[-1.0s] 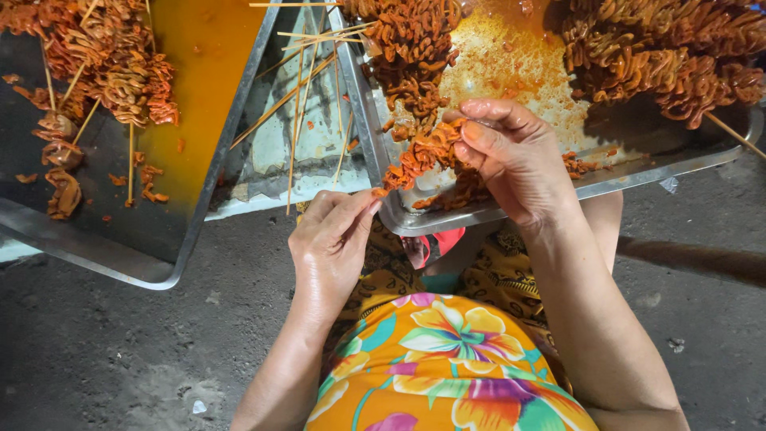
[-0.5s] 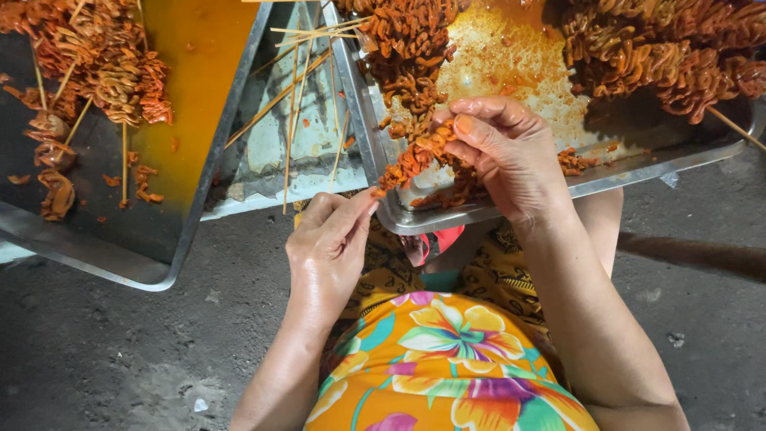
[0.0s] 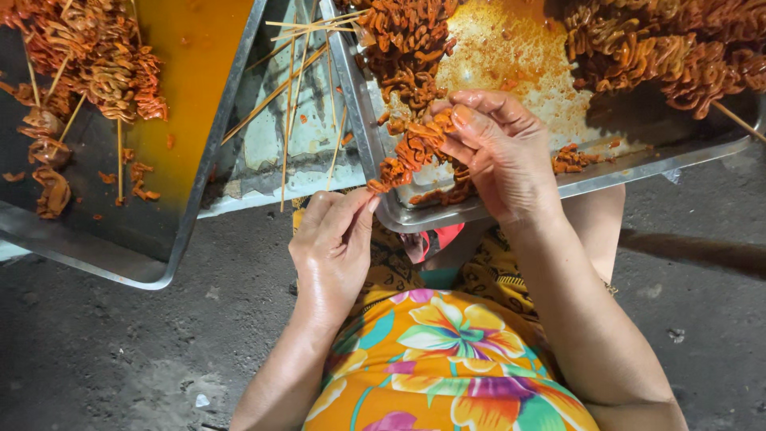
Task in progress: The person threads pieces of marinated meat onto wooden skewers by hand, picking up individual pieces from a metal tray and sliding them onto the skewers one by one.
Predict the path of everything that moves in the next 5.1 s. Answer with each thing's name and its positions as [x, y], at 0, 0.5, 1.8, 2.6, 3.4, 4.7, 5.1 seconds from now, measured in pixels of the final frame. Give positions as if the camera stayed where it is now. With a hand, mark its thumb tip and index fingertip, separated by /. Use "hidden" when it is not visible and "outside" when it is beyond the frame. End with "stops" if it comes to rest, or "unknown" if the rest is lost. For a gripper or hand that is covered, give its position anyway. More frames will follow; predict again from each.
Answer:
wooden skewer threaded with orange meat: [413, 150] [415, 147] [421, 146] [382, 142] [360, 149] [370, 158] [377, 160]
left hand: [373, 200]/[368, 188] [380, 194]/[374, 185] [388, 194]/[383, 180] [358, 189]/[352, 180] [340, 194]/[330, 186] [343, 200]/[335, 191] [350, 202]/[342, 192]
right hand: [465, 118]/[465, 102] [459, 120]/[461, 104] [468, 117]/[445, 93] [562, 86]/[563, 58] [522, 125]/[512, 105] [551, 124]/[549, 103] [502, 152]/[509, 137]

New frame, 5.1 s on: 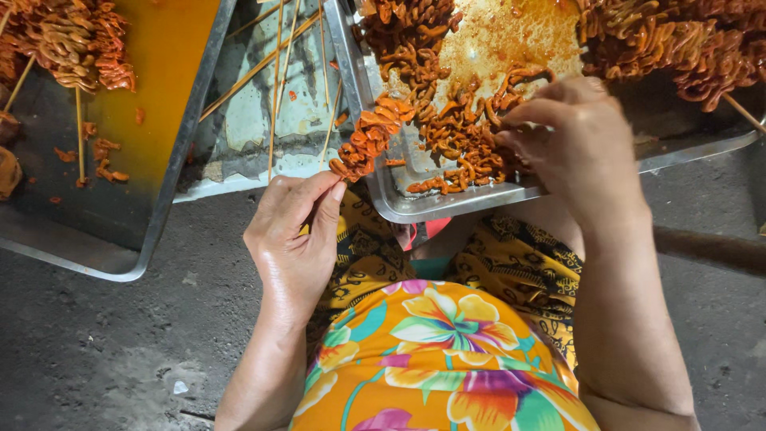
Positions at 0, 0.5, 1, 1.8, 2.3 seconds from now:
wooden skewer threaded with orange meat: [370, 138] [368, 142] [368, 145] [360, 143] [340, 143]
curly strip of marinated meat: [512, 89] [514, 84] [520, 85] [518, 84] [503, 122]
left hand: [339, 183]/[330, 173] [336, 186]/[328, 175] [336, 189]/[329, 176] [330, 188]/[321, 176] [312, 190]/[301, 181]
right hand: [502, 132]/[510, 115] [510, 118]/[504, 101] [480, 156]/[468, 130] [560, 78]/[566, 74] [532, 133]/[531, 99]

